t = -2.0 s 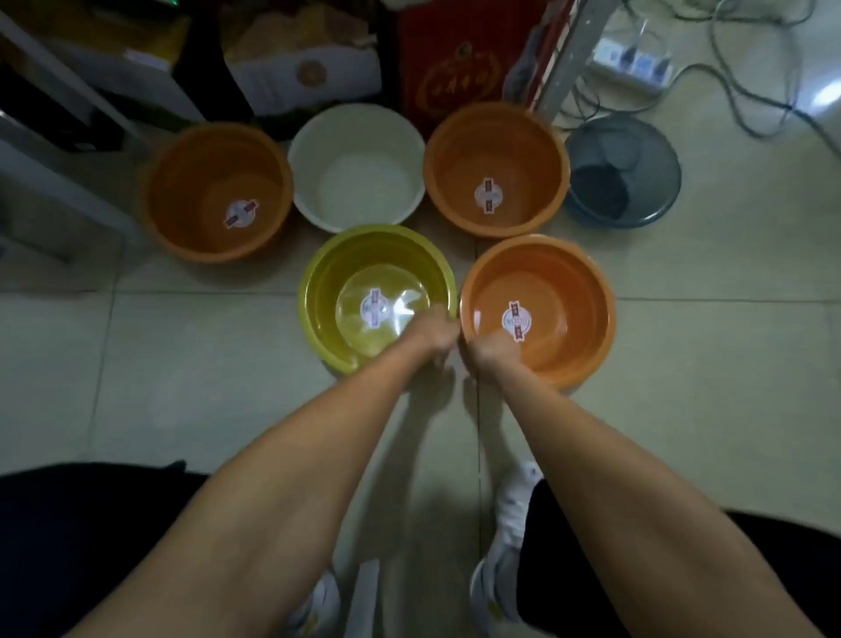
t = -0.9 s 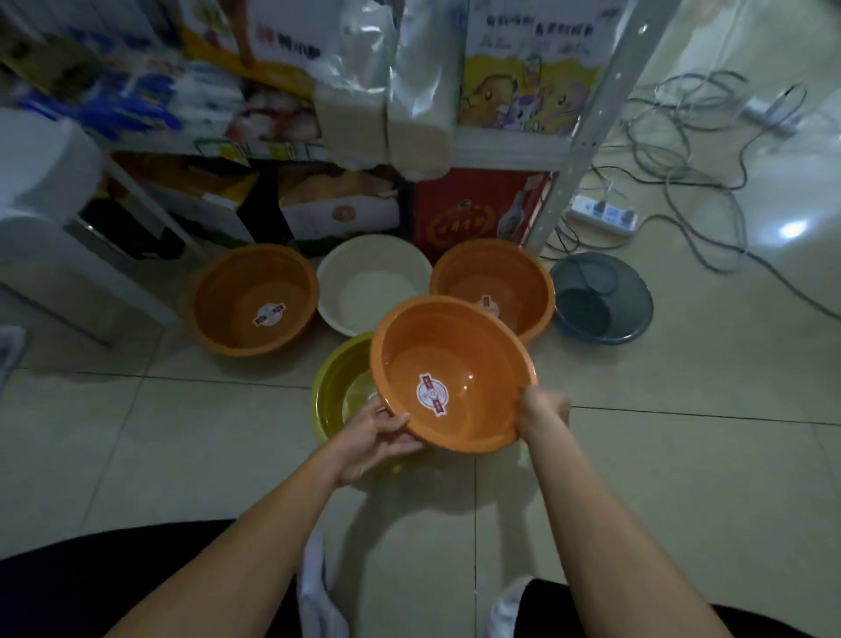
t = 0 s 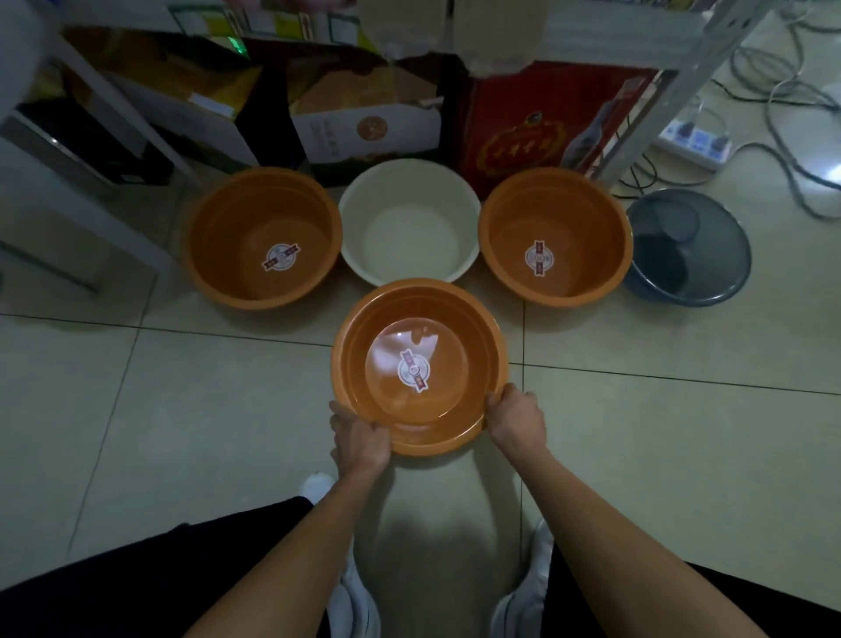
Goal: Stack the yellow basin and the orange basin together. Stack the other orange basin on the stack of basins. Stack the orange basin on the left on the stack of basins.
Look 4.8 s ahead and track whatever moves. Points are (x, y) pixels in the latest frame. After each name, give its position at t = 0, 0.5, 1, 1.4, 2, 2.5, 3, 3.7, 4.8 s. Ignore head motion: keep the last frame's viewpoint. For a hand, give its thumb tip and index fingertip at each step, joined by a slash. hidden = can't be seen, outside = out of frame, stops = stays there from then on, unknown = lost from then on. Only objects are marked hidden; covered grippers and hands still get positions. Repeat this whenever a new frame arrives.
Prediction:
orange plastic basin: (419, 367) (427, 361) (461, 358) (462, 368) hidden hidden hidden hidden hidden
orange plastic basin: (555, 237) (555, 237) (559, 230) (552, 229) (453, 365) (450, 362) (448, 363) (448, 365) hidden
orange plastic basin: (263, 238) (263, 238) (263, 238) (263, 238) (263, 238) (263, 238) (263, 238) (219, 230) (450, 368)
left hand: (386, 411)/(338, 401) (397, 388)/(352, 351) (414, 349)/(395, 310) (412, 333)/(401, 312) (386, 386)/(378, 351) (425, 389)/(389, 340) (294, 310)/(275, 327) (225, 261)/(214, 260) (408, 407)/(360, 343)
right hand: (493, 387)/(500, 403) (498, 368)/(509, 338) (561, 287)/(558, 293) (603, 297)/(596, 304) (522, 385)/(529, 358) (491, 403)/(537, 333) (456, 362)/(469, 325) (396, 301)/(399, 302) (511, 424)/(548, 363)

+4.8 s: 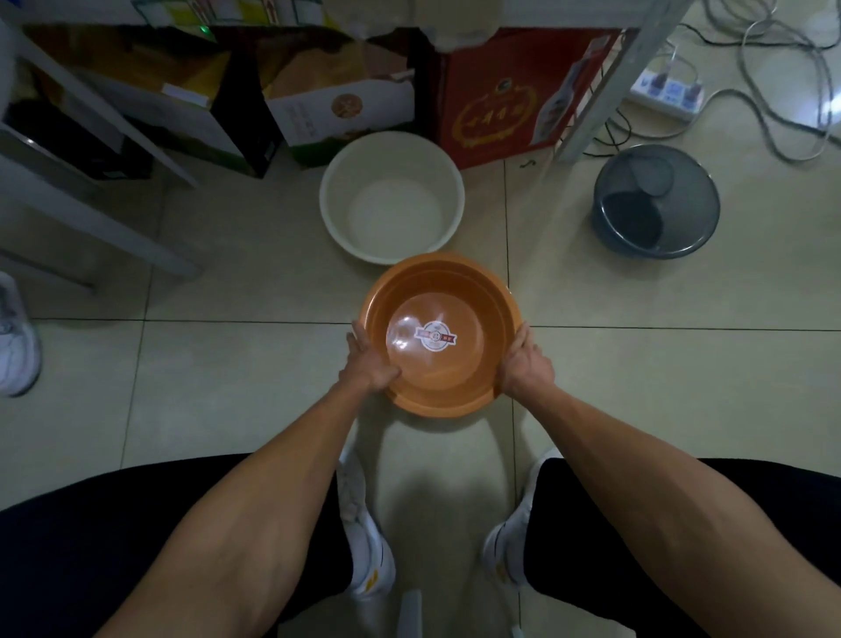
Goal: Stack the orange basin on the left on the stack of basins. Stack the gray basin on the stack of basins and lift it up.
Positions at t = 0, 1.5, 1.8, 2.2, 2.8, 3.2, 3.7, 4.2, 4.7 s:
orange plastic basin: (440, 335) (389, 212) (396, 243) (440, 341) stops
translucent gray basin: (656, 201) (656, 201) (656, 201) (656, 201) (656, 201) (648, 196) (456, 277) (442, 332) (444, 331)
left hand: (404, 373)/(355, 320) (336, 222)/(334, 213) (348, 253)/(331, 249) (393, 360)/(375, 347) (591, 219)/(581, 223) (615, 210)/(609, 208) (407, 323)/(405, 333) (392, 374)/(377, 372) (392, 365)/(373, 363)
right hand: (500, 382)/(530, 324) (459, 223)/(457, 226) (458, 242)/(460, 244) (510, 343)/(507, 340) (652, 251)/(640, 270) (651, 250)/(654, 257) (526, 309)/(521, 306) (503, 360)/(504, 358) (498, 355)/(522, 332)

